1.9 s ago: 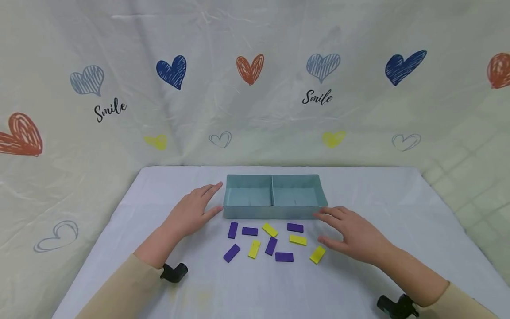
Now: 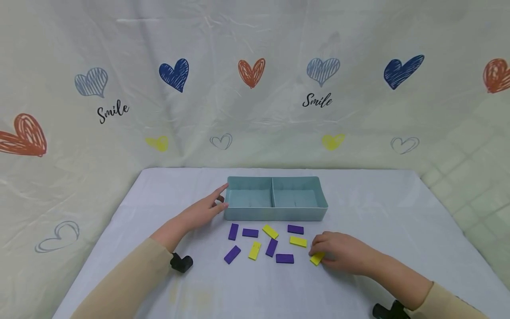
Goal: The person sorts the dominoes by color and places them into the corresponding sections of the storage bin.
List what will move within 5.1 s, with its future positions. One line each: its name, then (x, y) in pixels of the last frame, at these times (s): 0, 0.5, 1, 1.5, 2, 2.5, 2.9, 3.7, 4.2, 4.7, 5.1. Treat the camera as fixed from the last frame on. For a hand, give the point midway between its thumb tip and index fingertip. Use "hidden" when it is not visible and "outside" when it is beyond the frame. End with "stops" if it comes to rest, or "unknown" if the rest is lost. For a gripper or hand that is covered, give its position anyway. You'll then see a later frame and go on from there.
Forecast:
yellow domino: (317, 258) (318, 258) (319, 249) (320, 237) (315, 226) (302, 212) (285, 202) (252, 191) (243, 193) (241, 199) (238, 198)
right hand: (322, 263) (324, 262) (326, 252) (327, 241) (323, 231) (310, 216) (292, 205) (258, 193) (249, 195) (246, 199) (244, 199)

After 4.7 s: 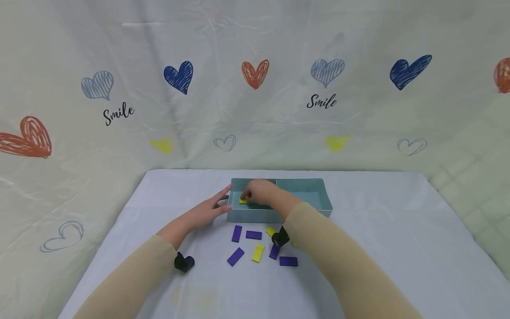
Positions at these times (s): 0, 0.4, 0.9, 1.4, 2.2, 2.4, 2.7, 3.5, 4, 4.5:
right hand: (250, 201) (247, 201) (244, 200) (243, 200) (249, 197) (254, 196) (263, 195) (301, 219) (315, 235) (313, 246)

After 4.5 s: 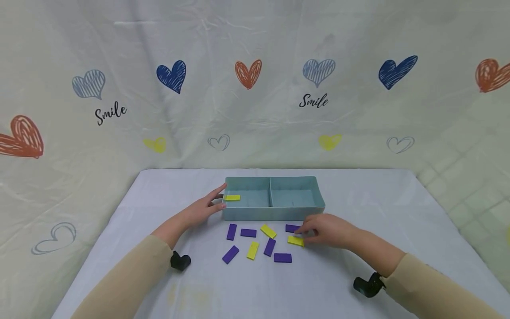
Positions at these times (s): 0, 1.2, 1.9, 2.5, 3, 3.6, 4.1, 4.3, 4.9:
yellow domino: (296, 240) (296, 239) (299, 226) (291, 211) (273, 196) (249, 192) (237, 195) (234, 195) (231, 196)
right hand: (306, 242) (304, 245) (307, 231) (299, 216) (281, 200) (256, 195) (244, 196) (242, 196) (239, 197)

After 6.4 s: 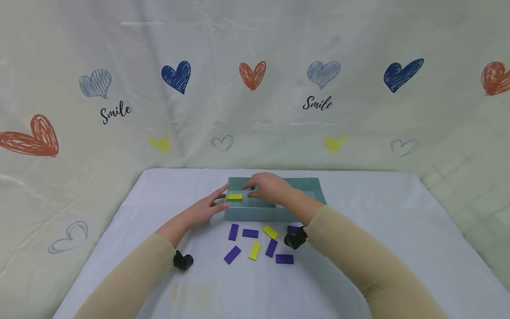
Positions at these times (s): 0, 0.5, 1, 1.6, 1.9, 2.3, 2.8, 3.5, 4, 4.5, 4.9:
yellow domino: (271, 232) (271, 232) (271, 232) (271, 232) (268, 231) (268, 230) (271, 231) (274, 231) (275, 223) (274, 209) (266, 201)
right hand: (252, 195) (265, 206) (284, 225) (280, 234) (277, 235) (277, 234) (278, 237) (282, 235) (284, 228) (282, 213) (274, 204)

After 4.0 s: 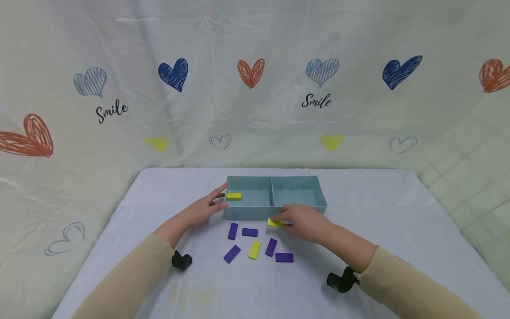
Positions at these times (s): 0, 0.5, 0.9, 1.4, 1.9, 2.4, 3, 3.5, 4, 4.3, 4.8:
yellow domino: (275, 222) (273, 208) (265, 200) (252, 194) (241, 193) (234, 194) stops
right hand: (284, 227) (282, 212) (273, 203) (260, 196) (249, 195) (242, 195) (241, 194) (241, 193) (241, 194) (243, 193) (252, 196)

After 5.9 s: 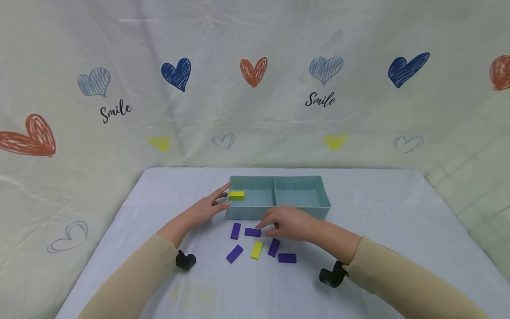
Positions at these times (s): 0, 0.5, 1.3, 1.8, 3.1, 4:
yellow domino: (257, 250) (257, 250) (257, 250) (258, 237) (254, 190) (237, 191)
right hand: (267, 235) (263, 249) (264, 251) (267, 240) (261, 193) (244, 192)

